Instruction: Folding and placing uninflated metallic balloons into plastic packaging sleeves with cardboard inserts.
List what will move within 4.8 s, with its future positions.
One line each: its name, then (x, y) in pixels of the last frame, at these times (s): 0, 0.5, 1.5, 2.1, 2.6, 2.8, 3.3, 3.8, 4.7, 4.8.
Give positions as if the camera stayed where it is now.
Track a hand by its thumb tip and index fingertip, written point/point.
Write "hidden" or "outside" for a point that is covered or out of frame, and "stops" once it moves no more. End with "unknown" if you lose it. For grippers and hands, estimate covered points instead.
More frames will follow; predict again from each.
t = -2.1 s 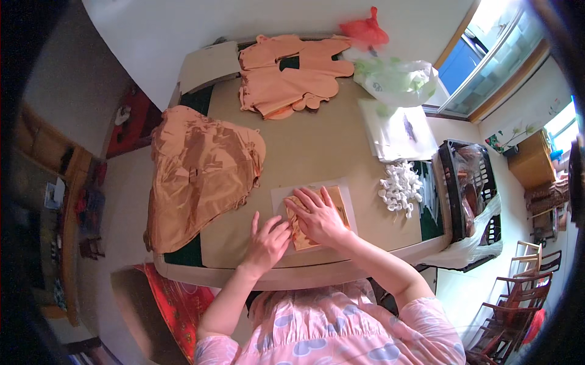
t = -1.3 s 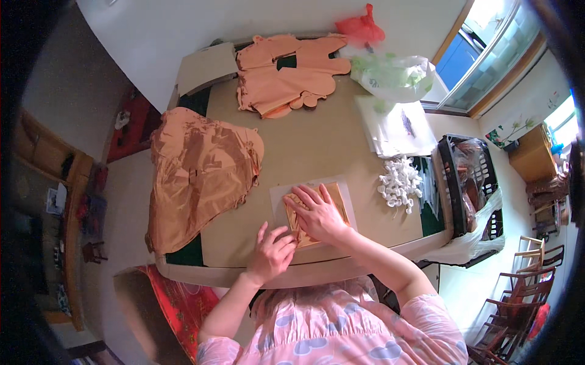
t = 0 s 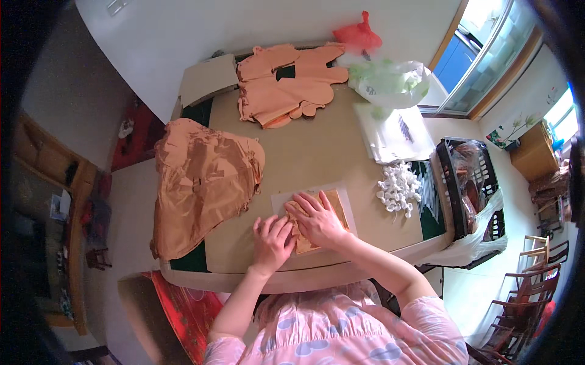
left hand: (294, 238)/(291, 225) (294, 243)/(288, 216) (296, 232)/(293, 211) (308, 226)/(296, 203) (311, 228)/(295, 202) (312, 229)/(293, 201) (314, 230)/(293, 201) (321, 231)/(314, 204) (314, 238)/(307, 216) (293, 225)/(287, 211)
right hand: (300, 224)/(288, 205) (301, 222)/(288, 204) (309, 217)/(302, 202) (311, 219)/(308, 197) (331, 210)/(336, 185) (333, 211)/(338, 185) unknown

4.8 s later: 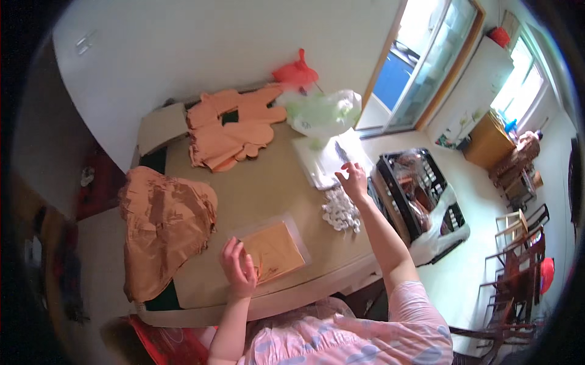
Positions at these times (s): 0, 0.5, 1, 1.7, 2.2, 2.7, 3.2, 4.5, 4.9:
folded rose-gold balloon on card insert: (271, 251) (271, 251) (271, 251) (279, 251) (309, 242) (320, 246) (321, 248) (290, 261) (285, 257)
clear plastic packaging sleeve: hidden (297, 159) (246, 194) (251, 193) (246, 193) (256, 203) (259, 202) (259, 213) (255, 216)
left hand: (250, 258)/(243, 245) (239, 251)/(233, 243) (240, 251)/(236, 249) (247, 251)/(244, 246) (247, 231)/(246, 223) (258, 225)/(258, 222) (262, 220)/(260, 221) (261, 231)/(261, 230) (261, 233)/(261, 233)
right hand: (336, 175)/(344, 169) (318, 179)/(315, 178) (278, 198)/(275, 193) (291, 227)/(294, 209) (329, 236)/(330, 222) (339, 238)/(343, 222) (339, 241)/(344, 221) (301, 251)/(309, 221) (298, 244)/(306, 214)

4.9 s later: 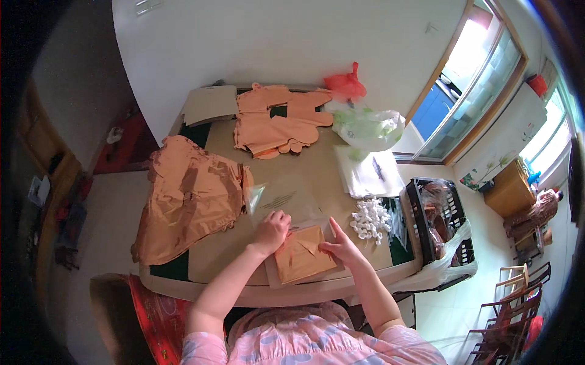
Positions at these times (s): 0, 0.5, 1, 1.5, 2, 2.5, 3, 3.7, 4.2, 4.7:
folded rose-gold balloon on card insert: (303, 254) (308, 248) (305, 248) (305, 249) (304, 251) (304, 251) (298, 237) (291, 234) (298, 219) (296, 224)
clear plastic packaging sleeve: (285, 208) (297, 210) (298, 213) (297, 214) (296, 216) (297, 217) (290, 213) (290, 213) (294, 216) (292, 226)
left hand: (289, 225)/(288, 225) (297, 232)/(297, 230) (293, 235)/(295, 233) (293, 236)/(295, 233) (293, 238)/(294, 236) (291, 241)/(294, 237) (249, 230)/(247, 223) (281, 226)/(288, 219) (293, 239)/(300, 234) (300, 277)/(306, 279)
right hand: (320, 243)/(333, 217) (324, 240)/(341, 214) (333, 274)/(329, 248) (339, 273)/(330, 258) (344, 263)/(346, 254) (328, 282)/(329, 252) (326, 256)/(316, 245) (320, 255)/(312, 242) (306, 250)/(304, 240) (319, 259)/(315, 252)

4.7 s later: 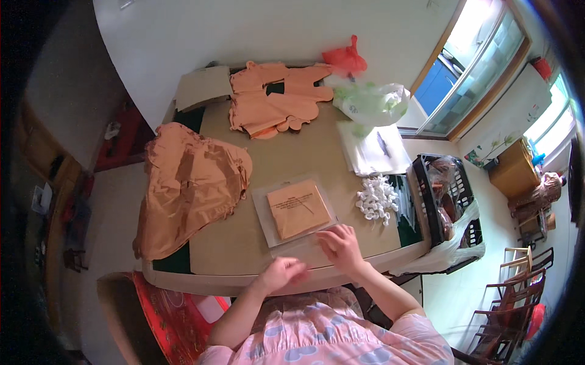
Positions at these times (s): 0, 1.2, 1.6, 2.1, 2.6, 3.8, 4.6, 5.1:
small white ribbon coil: hidden (402, 214) (316, 234) hidden hidden hidden hidden hidden
thin clear straw: hidden hidden hidden hidden hidden (381, 233) (335, 228) (333, 215)
left hand: (306, 262)/(312, 264) (288, 241)/(292, 227) (285, 235)/(288, 222) (283, 233)/(285, 222) (282, 233)/(285, 223) (289, 245)/(289, 235) stops
right hand: (325, 241)/(321, 235) (397, 209)/(397, 209) (327, 236)/(329, 228) (311, 253)/(305, 237) (298, 249)/(301, 231) (383, 239)/(382, 235) (347, 234)/(350, 231) (344, 226)/(345, 221)

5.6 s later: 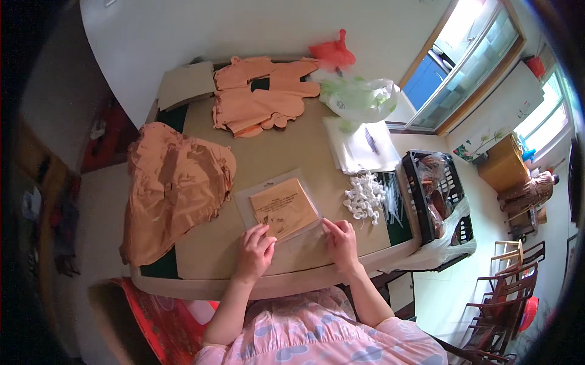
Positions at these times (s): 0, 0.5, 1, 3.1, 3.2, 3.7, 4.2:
folded rose-gold balloon on card insert: (282, 209) (288, 209) (291, 212) (293, 213) (294, 213) (288, 208) (288, 208)
clear plastic packaging sleeve: (281, 208) (285, 211) (287, 214) (290, 215) (291, 215) (283, 208) (283, 208)
thin clear straw: (311, 202) (318, 208) (320, 211) hidden hidden hidden hidden
left hand: (272, 244)/(273, 241) (316, 248)/(316, 244) (324, 250)/(322, 247) (329, 242)/(328, 242) (329, 243)/(327, 243) (140, 225)/(142, 222) (110, 235)/(110, 229)
right hand: (329, 234)/(327, 224) (327, 231)/(327, 233) (328, 235)/(328, 237) (335, 233)/(335, 235) (335, 232)/(335, 234) (339, 226)/(339, 230) (336, 223)/(338, 226)

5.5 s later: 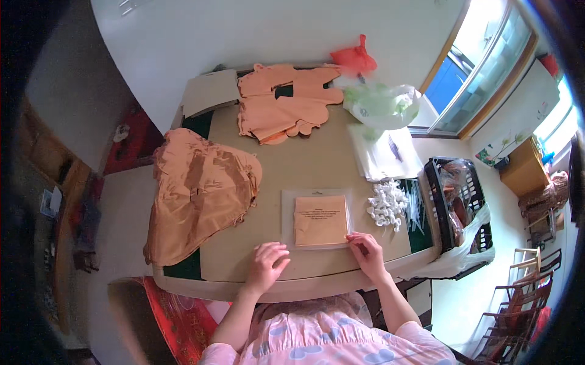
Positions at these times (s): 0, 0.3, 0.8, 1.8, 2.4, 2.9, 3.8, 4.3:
folded rose-gold balloon on card insert: (320, 220) (321, 219) (320, 219) (320, 215) (320, 215) (332, 213) (295, 232) (169, 294)
clear plastic packaging sleeve: (317, 219) (319, 219) (318, 218) (318, 215) (318, 215) (330, 213) (291, 230) (170, 294)
red cardboard box: (155, 321) (155, 321) (155, 321) (155, 321) (159, 322) (175, 321) (170, 341) (170, 341)
left hand: (290, 262)/(287, 254) (288, 247)/(284, 248) (284, 244)/(281, 235) (161, 303)/(153, 299) (227, 322)/(226, 323) (242, 304)/(236, 302) (243, 317)/(240, 311) (149, 334)/(150, 326)
right hand: (352, 247)/(352, 245) (349, 242)/(351, 240) (350, 243)/(352, 235) (362, 197)/(359, 188) (346, 181)/(344, 178) (360, 186)/(361, 181) (348, 212)/(347, 203) (290, 276)/(280, 267)

